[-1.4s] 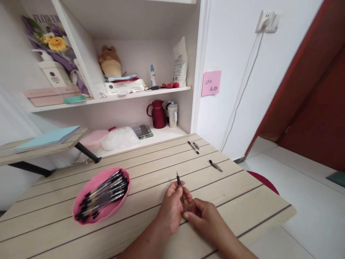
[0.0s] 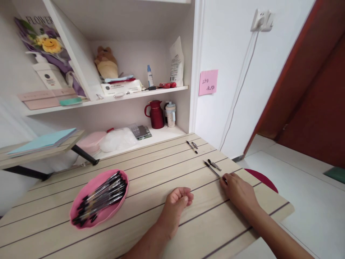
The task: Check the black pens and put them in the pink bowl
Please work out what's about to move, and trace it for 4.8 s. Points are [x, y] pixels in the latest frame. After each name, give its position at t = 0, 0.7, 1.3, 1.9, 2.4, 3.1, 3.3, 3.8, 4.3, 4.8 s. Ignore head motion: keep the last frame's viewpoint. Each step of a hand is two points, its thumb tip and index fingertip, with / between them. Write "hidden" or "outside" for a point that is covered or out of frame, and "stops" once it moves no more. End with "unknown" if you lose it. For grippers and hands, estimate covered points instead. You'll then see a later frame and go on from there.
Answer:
black gel pen: hidden hidden hidden hidden hidden [157, 205] [163, 199] [160, 209] [157, 211] [159, 211]
clear pen cap with black clip: hidden hidden hidden hidden hidden [159, 187] [163, 192] [171, 181] [168, 179] [210, 182]
left hand: [189, 198]/[190, 192] [190, 199]/[190, 193] [189, 199]/[190, 194] [177, 193]/[180, 185] [103, 189]/[107, 188] [160, 197]/[158, 196] [167, 200]/[164, 203] [164, 202]/[170, 200] [161, 199]/[165, 196] [164, 200]/[168, 198]
right hand: [223, 180]/[225, 185] [223, 180]/[226, 183] [222, 180]/[227, 184] [218, 186]/[224, 192] [202, 213]/[209, 220] [167, 183]/[170, 194] [162, 182]/[168, 191] [175, 172]/[174, 177] [172, 179]/[175, 178] [211, 184]/[210, 182]

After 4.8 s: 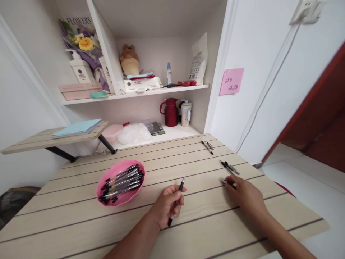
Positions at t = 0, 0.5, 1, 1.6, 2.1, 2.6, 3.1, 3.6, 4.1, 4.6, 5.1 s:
clear pen cap with black clip: [228, 183] [222, 176] [217, 170] [218, 166] stops
left hand: [182, 192]/[185, 191] [183, 194]/[185, 192] [183, 194]/[186, 192] [184, 195]/[187, 193] [190, 200]/[187, 196] [186, 193]/[187, 197] [185, 193]/[187, 197] [185, 193]/[188, 197] [185, 193]/[188, 196] [180, 189]/[184, 188] [180, 189]/[184, 189]
right hand: [229, 185]/[227, 183] [222, 173]/[217, 174] [222, 167]/[221, 165] [220, 169]/[221, 170] [191, 180]/[192, 188] [187, 179]/[189, 186] [189, 179]/[186, 183] [187, 182]/[186, 187] [194, 173]/[191, 172] [211, 180]/[217, 187] [225, 177]/[231, 180]

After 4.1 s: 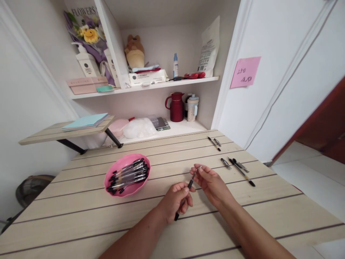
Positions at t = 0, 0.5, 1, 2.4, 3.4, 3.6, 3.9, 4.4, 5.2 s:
black gel pen: [184, 198] [183, 191] [183, 190] [183, 190] [183, 190] [183, 190] [184, 191] [178, 185] [228, 171]
left hand: [190, 187]/[194, 191] [185, 184]/[189, 183] [186, 184]/[189, 184] [188, 186]/[191, 186] [187, 186]/[191, 186] [188, 186]/[192, 186] [188, 187]/[192, 187] [178, 177]/[179, 177] [186, 184]/[189, 180]
right hand: [200, 169]/[197, 168] [217, 176]/[223, 183] [232, 174]/[239, 177] [234, 173]/[239, 178] [230, 169]/[236, 174] [232, 169]/[238, 175] [221, 170]/[225, 176] [187, 200]/[190, 205] [236, 181]/[239, 185]

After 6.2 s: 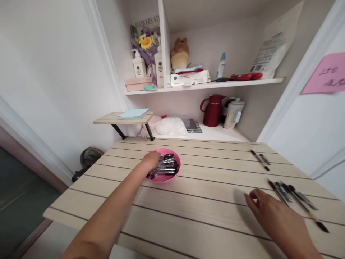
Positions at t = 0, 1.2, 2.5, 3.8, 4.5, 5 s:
black gel pen: hidden [212, 180] [209, 186] stops
clear pen cap with black clip: hidden [218, 167] [243, 151] stops
left hand: [158, 160]/[161, 159] [215, 179]/[217, 184] [214, 179]/[218, 178] [215, 182]/[214, 178] stops
right hand: [247, 197]/[254, 203] [214, 164]/[210, 174] [242, 157]/[245, 160] [216, 166]/[218, 173] [218, 167]/[214, 170] [217, 168]/[215, 174]

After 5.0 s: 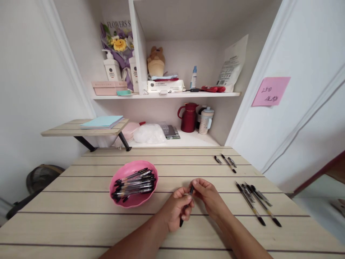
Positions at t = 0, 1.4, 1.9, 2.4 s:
right hand: [194, 181]/[193, 187] [196, 180]/[192, 184] [203, 175]/[201, 174] unknown

